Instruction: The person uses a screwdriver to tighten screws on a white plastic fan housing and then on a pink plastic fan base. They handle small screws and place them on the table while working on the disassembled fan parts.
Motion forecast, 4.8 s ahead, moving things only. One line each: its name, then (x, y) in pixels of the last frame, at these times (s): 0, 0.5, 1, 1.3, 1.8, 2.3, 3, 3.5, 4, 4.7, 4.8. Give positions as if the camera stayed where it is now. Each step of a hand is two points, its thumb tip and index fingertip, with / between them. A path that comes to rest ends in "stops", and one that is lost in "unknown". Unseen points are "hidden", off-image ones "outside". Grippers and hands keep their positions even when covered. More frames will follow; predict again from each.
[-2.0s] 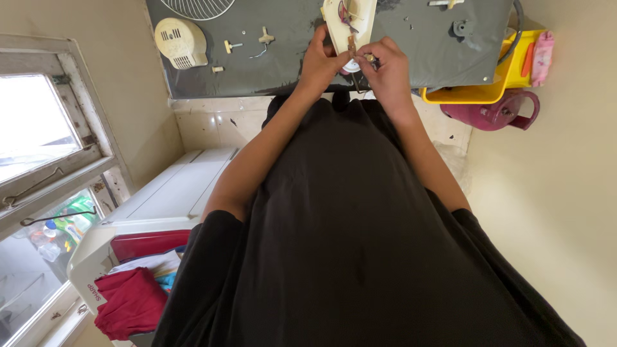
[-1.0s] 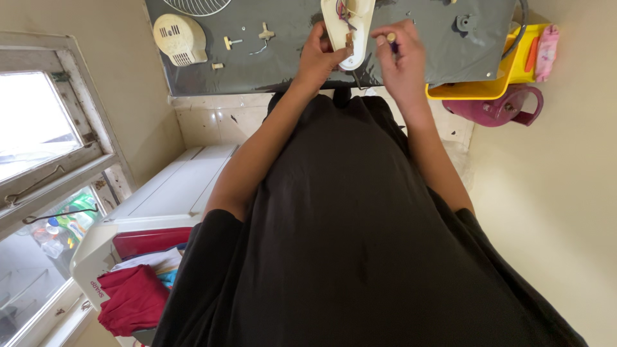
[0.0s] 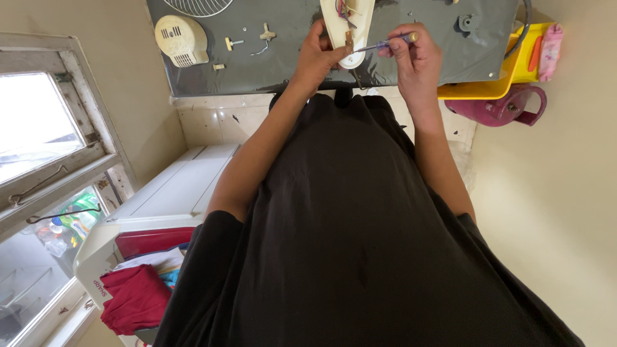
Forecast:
right hand: (393, 37)/(393, 35) (391, 38)/(392, 36) (390, 40)/(391, 38) (384, 43)/(387, 39) (378, 48)/(384, 42) (387, 47)/(389, 43) (386, 48)/(389, 43) (382, 48)/(385, 45) (381, 44)/(388, 41) stops

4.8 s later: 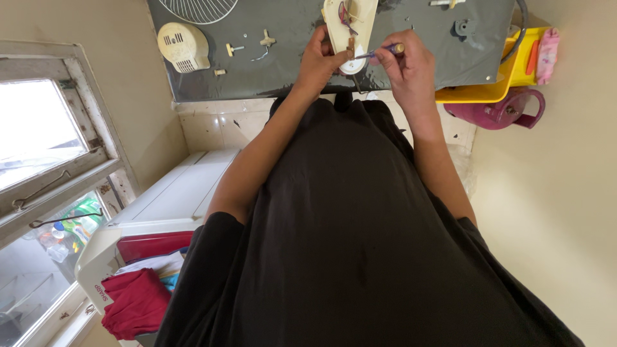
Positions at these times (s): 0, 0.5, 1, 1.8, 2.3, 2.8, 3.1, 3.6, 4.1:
right hand: (378, 48)/(387, 46) (382, 45)/(388, 45) (381, 47)/(387, 47) (372, 52)/(383, 45) (378, 62)/(378, 42) (378, 56)/(382, 47) (376, 54)/(383, 42) (387, 46)/(394, 36) (383, 49)/(389, 40)

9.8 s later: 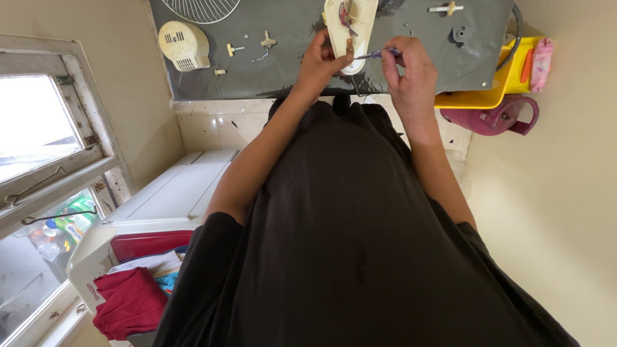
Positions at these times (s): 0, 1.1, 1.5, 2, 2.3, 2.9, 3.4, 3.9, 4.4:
left hand: (350, 58)/(339, 30) (348, 48)/(342, 31) (350, 52)/(343, 29) (351, 54)/(344, 33) (351, 55)/(345, 33) (351, 55)/(343, 32) (347, 51)/(342, 31) (346, 48)/(342, 28) (343, 46)/(340, 26)
right hand: (384, 52)/(391, 44) (379, 55)/(386, 47) (375, 59)/(380, 48) (373, 58)/(379, 49) (370, 61)/(386, 51) (387, 60)/(391, 52) (384, 54)/(398, 50) (389, 61)/(396, 50) (387, 63)/(394, 53)

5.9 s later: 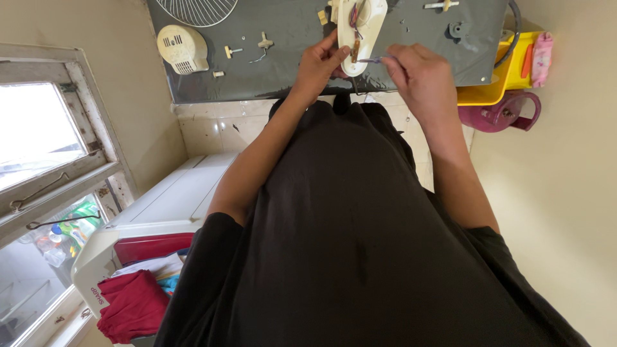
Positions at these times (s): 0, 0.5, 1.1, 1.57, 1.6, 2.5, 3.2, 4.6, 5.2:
white plastic fan housing: (361, 31) (361, 30) (360, 30) (360, 30) (360, 30) (355, 31) (343, 31) (343, 31) (331, 34)
purple-handled screwdriver: (377, 60) (383, 63) (382, 62) (380, 63) (379, 63) (378, 60) (392, 37) (352, 62) (380, 44)
left hand: (346, 49)/(342, 27) (347, 50)/(342, 26) (347, 50)/(342, 29) (345, 49)/(340, 26) (345, 49)/(340, 27) (341, 50)/(338, 29) (331, 48)/(331, 33) (336, 47)/(331, 36) (319, 46)/(317, 35)
right hand: (382, 60)/(391, 51) (379, 66)/(391, 59) (380, 67)/(390, 58) (378, 67)/(389, 54) (379, 68)/(389, 54) (365, 61)/(383, 59) (394, 49)/(389, 31) (345, 67)/(341, 49) (384, 56)/(391, 49)

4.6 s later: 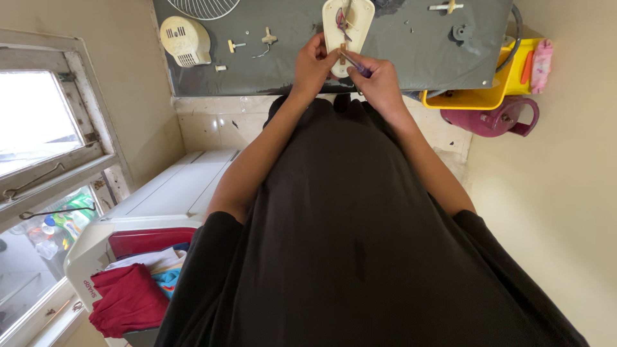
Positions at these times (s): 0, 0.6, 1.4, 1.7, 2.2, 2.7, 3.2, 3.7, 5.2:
white plastic fan housing: (347, 33) (335, 36) (322, 48) (320, 41) stops
purple-handled screwdriver: (357, 65) (384, 47) (379, 56) (386, 59) (388, 61) (387, 47) (380, 49) stops
left hand: (340, 49)/(336, 37) (323, 47)/(321, 36) (311, 49)/(301, 27) (334, 76)/(344, 57) (363, 76)/(373, 50) (374, 73)/(380, 41) (329, 37)/(338, 22) outside outside
right hand: (349, 69)/(346, 51) (387, 59)/(395, 52) (385, 64)/(391, 55) (393, 66)/(398, 58) (395, 64)/(396, 56) (392, 51)/(395, 37) (386, 34)/(391, 15) outside outside

